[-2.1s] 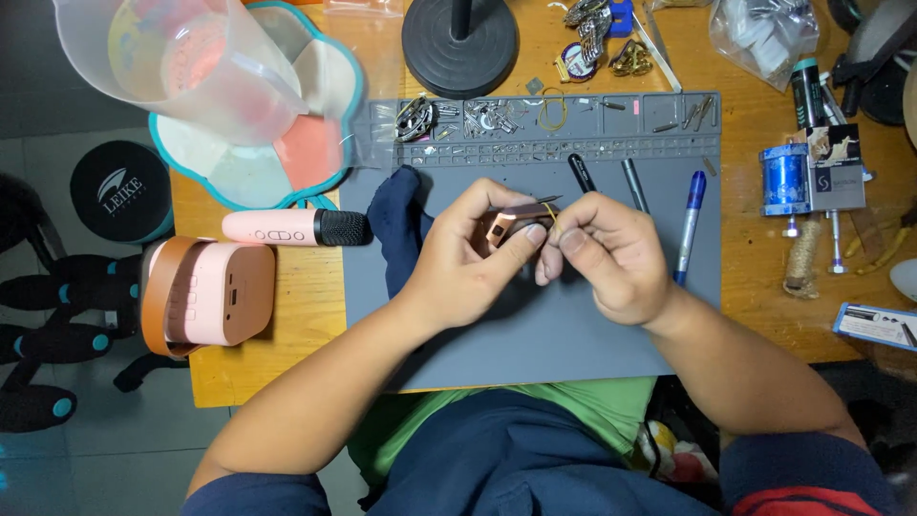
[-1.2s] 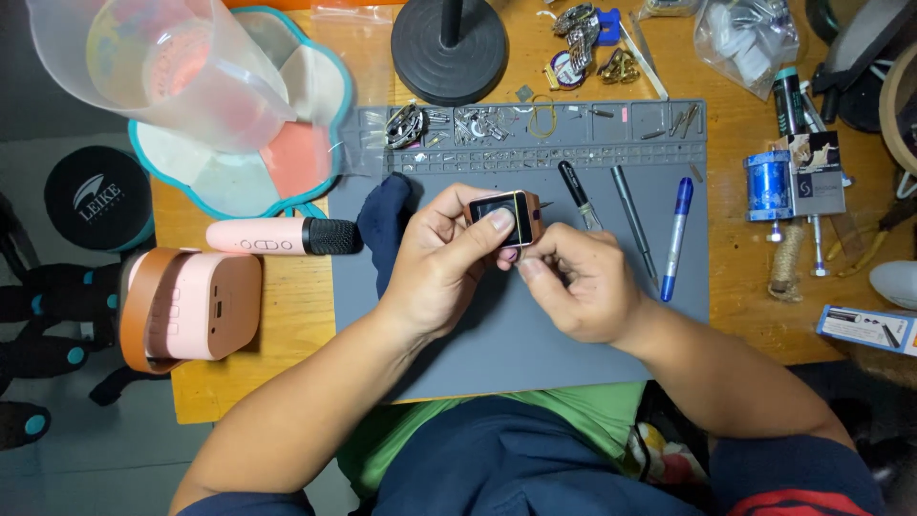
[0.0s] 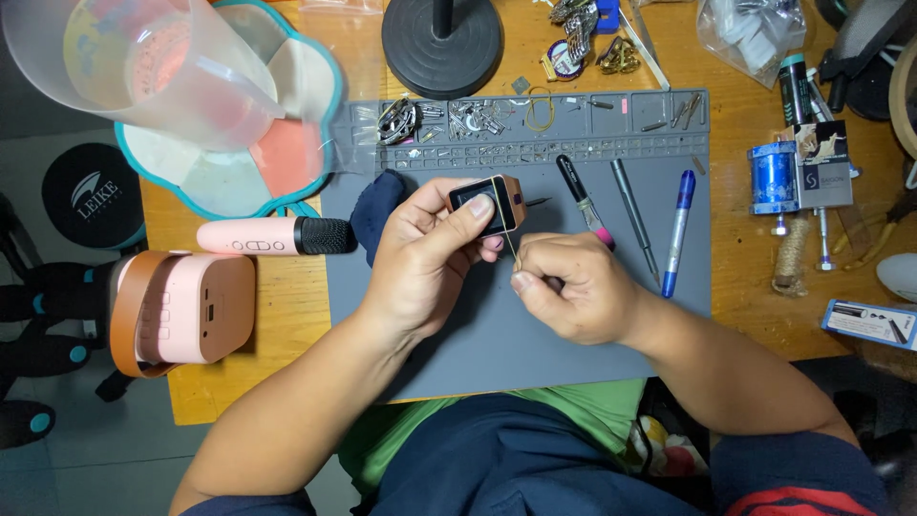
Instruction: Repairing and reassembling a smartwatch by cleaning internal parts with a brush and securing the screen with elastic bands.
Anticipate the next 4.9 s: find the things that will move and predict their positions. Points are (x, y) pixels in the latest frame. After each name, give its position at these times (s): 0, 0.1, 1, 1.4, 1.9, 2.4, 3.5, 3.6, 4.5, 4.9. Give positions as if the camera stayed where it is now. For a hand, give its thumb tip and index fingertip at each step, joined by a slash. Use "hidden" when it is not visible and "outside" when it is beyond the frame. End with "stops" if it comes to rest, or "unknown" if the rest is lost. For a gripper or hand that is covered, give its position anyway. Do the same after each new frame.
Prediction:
rose-gold smartwatch body: (487, 206) (485, 205) (499, 218) (539, 316) (502, 208) (473, 188) (503, 231) (502, 234) (496, 215) (531, 279)
yellow rubber band: (506, 229) (508, 227) (512, 223) (565, 312) (520, 212) (489, 200) (518, 234) (518, 237) (506, 219) (542, 284)
left hand: (489, 197)/(495, 189) (486, 197)/(492, 186) (491, 211)/(504, 195) (539, 326)/(558, 299) (513, 216)/(512, 195) (471, 177)/(479, 173) (506, 226)/(510, 199) (506, 226)/(514, 199) (486, 204)/(499, 177) (534, 273)/(556, 255)
right hand: (514, 270)/(550, 302) (525, 256)/(555, 294) (520, 258)/(535, 290) (587, 265)/(604, 280) (541, 285)/(517, 234) (526, 268)/(504, 234) (519, 251)/(524, 272) (517, 253)/(525, 273) (527, 254)/(535, 279) (593, 252)/(570, 186)

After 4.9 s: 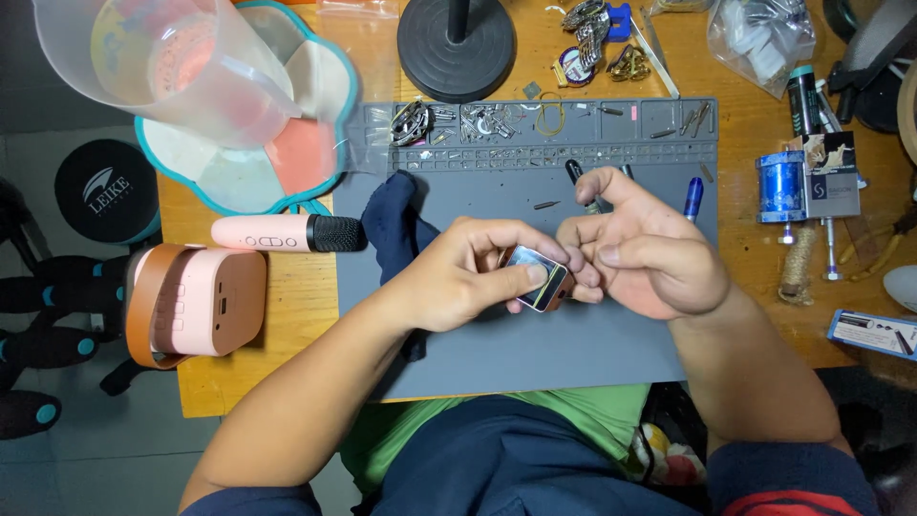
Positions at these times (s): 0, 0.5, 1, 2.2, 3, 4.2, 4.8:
rose-gold smartwatch body: (539, 280) (521, 233) (486, 193) (488, 201) (513, 217) (503, 214) (491, 204)
yellow rubber band: (550, 285) (545, 223) (503, 200) (495, 221) (532, 214) (517, 212) (506, 201)
left hand: (541, 274)/(564, 257) (534, 230)/(546, 206) (486, 186)/(487, 158) (472, 186)/(489, 163) (512, 231)/(524, 190) (507, 211)/(516, 185) (497, 208)/(502, 182)
right hand: (601, 254)/(579, 189) (581, 268)/(591, 221) (536, 281)/(533, 251) (560, 245)/(554, 216) (627, 289)/(622, 135) (526, 288)/(545, 277) (516, 275)/(529, 236)

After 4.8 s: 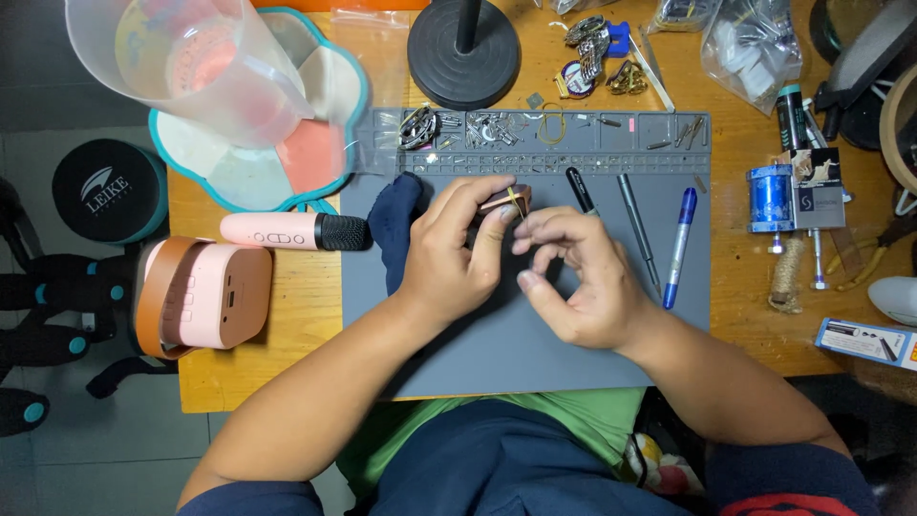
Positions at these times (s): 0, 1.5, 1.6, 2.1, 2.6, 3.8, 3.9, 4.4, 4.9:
rose-gold smartwatch body: (503, 202) (510, 220) (509, 227) (528, 317) (531, 251) (535, 241) (531, 241) (516, 226) (510, 197)
yellow rubber band: (516, 201) (519, 234) (519, 238) (529, 336) (537, 261) (544, 242) (542, 241) (524, 226) (514, 193)
left hand: (508, 206)/(514, 181) (516, 231)/(517, 204) (516, 243)/(518, 221) (525, 315)/(549, 317) (529, 243)/(559, 219) (524, 226)/(553, 207) (521, 226)/(549, 207) (508, 212)/(534, 197) (495, 206)/(517, 161)
right hand: (524, 271)/(538, 234) (535, 307)/(538, 280) (537, 296)/(540, 270) (625, 338)/(569, 271) (597, 320)/(612, 158) (551, 272)/(586, 293) (549, 275)/(579, 311) (533, 297)/(525, 355) (506, 289)/(502, 302)

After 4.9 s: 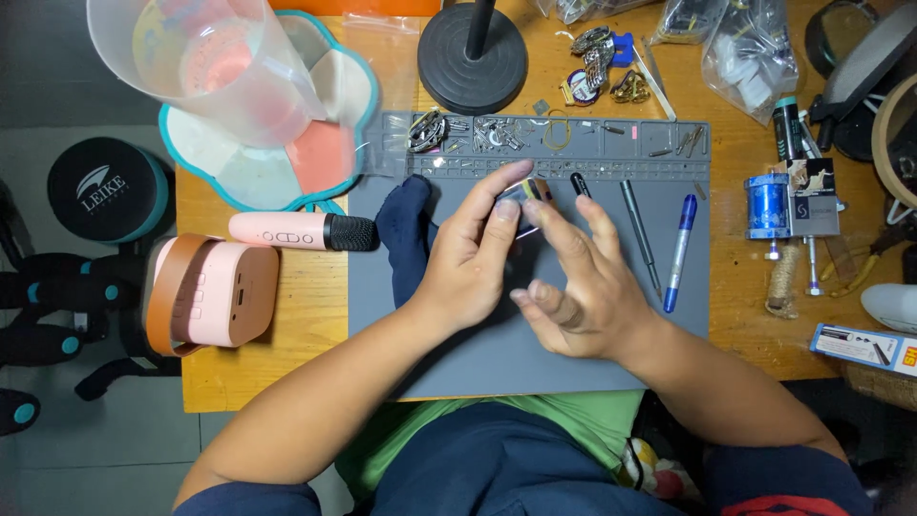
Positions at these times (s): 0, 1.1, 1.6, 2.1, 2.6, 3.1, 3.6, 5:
rose-gold smartwatch body: (524, 196) (552, 221) (555, 235) (554, 237) (528, 191) (510, 193) (516, 199) (560, 225)
yellow rubber band: (530, 192) (564, 215) (566, 224) (564, 227) (529, 182) (505, 187) (503, 190) (540, 230)
yellow rubber band: (557, 126) (557, 126) (557, 126) (557, 126) (557, 126) (559, 126) (560, 125) (563, 235)
left hand: (510, 204)/(531, 162) (546, 232)/(547, 188) (557, 253)/(540, 214) (555, 250)/(538, 219) (527, 211)/(523, 159) (507, 207)/(490, 174) (514, 210)/(505, 183) (555, 235)/(573, 192)
right hand: (517, 287)/(522, 294) (576, 246)/(588, 185) (581, 238)/(571, 201) (574, 237)/(565, 203) (679, 171)/(694, 118) (565, 119)/(591, 127) (571, 118)/(574, 116) (558, 297)/(560, 273)

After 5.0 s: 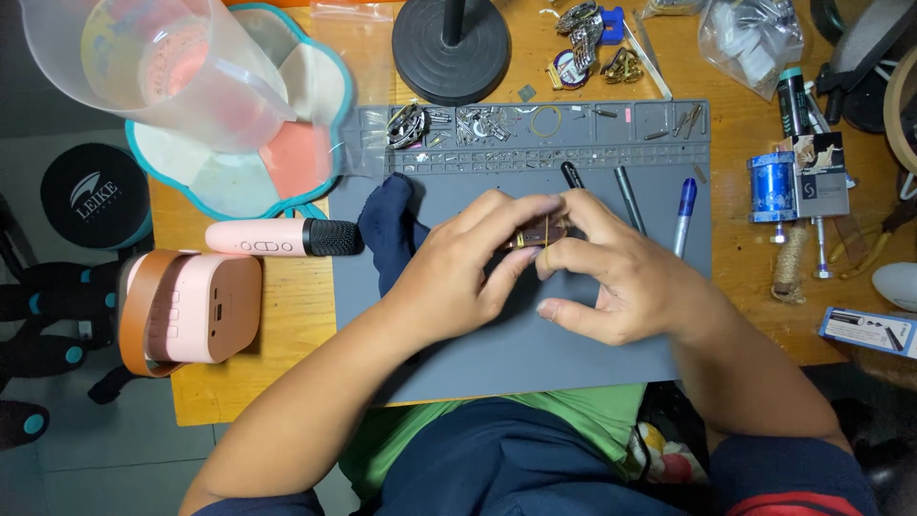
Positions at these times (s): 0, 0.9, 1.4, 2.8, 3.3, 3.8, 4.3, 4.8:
rose-gold smartwatch body: (539, 232) (514, 235) (484, 209) (485, 203) (468, 190) (535, 289) (511, 242) (496, 215)
yellow rubber band: (519, 238) (483, 228) (460, 202) (460, 197) (439, 185) (519, 268) (501, 228) (475, 206)
yellow rubber band: (547, 238) (529, 232) (507, 243) (508, 232) (495, 222) (552, 294) (538, 253) (511, 230)
left hand: (535, 242)/(551, 197) (519, 231)/(525, 196) (484, 208)/(493, 179) (481, 195)/(482, 171) (456, 178)/(463, 157) (536, 290)/(555, 268) (516, 239)/(527, 218) (493, 208)/(500, 187)
right hand: (544, 304)/(545, 279) (545, 261)/(548, 279) (532, 316)/(527, 330) (523, 262)/(535, 298) (536, 252)/(544, 293) (576, 221)/(591, 254) (623, 220)/(553, 188) (525, 272)/(508, 262)

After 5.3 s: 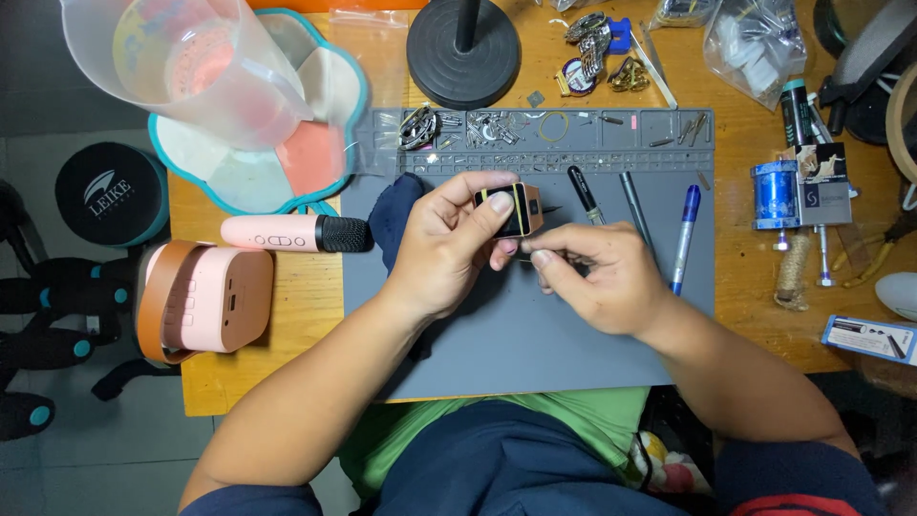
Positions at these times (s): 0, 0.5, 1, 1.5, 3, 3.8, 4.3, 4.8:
rose-gold smartwatch body: (509, 209) (536, 258) (491, 198) (485, 188) (498, 204) (490, 196) (491, 196) (495, 215)
yellow rubber band: (484, 198) (521, 240) (466, 192) hidden (478, 200) (461, 188) hidden hidden
yellow rubber band: (520, 215) (552, 262) (506, 203) (496, 206) (515, 208) (504, 206) (498, 223) (500, 229)
left hand: (503, 196)/(515, 177) (538, 256)/(550, 241) (481, 188)/(486, 170) (467, 174)/(484, 157) (495, 199)/(496, 173) (474, 194)/(478, 170) (475, 181)/(488, 164) (478, 193)/(496, 173)
right hand: (544, 252)/(528, 261) (671, 223)/(604, 127) (542, 300)/(539, 230) (561, 301)/(557, 280) (531, 290)/(527, 236) (521, 290)/(544, 215) (503, 330)/(489, 307) (535, 299)/(523, 281)

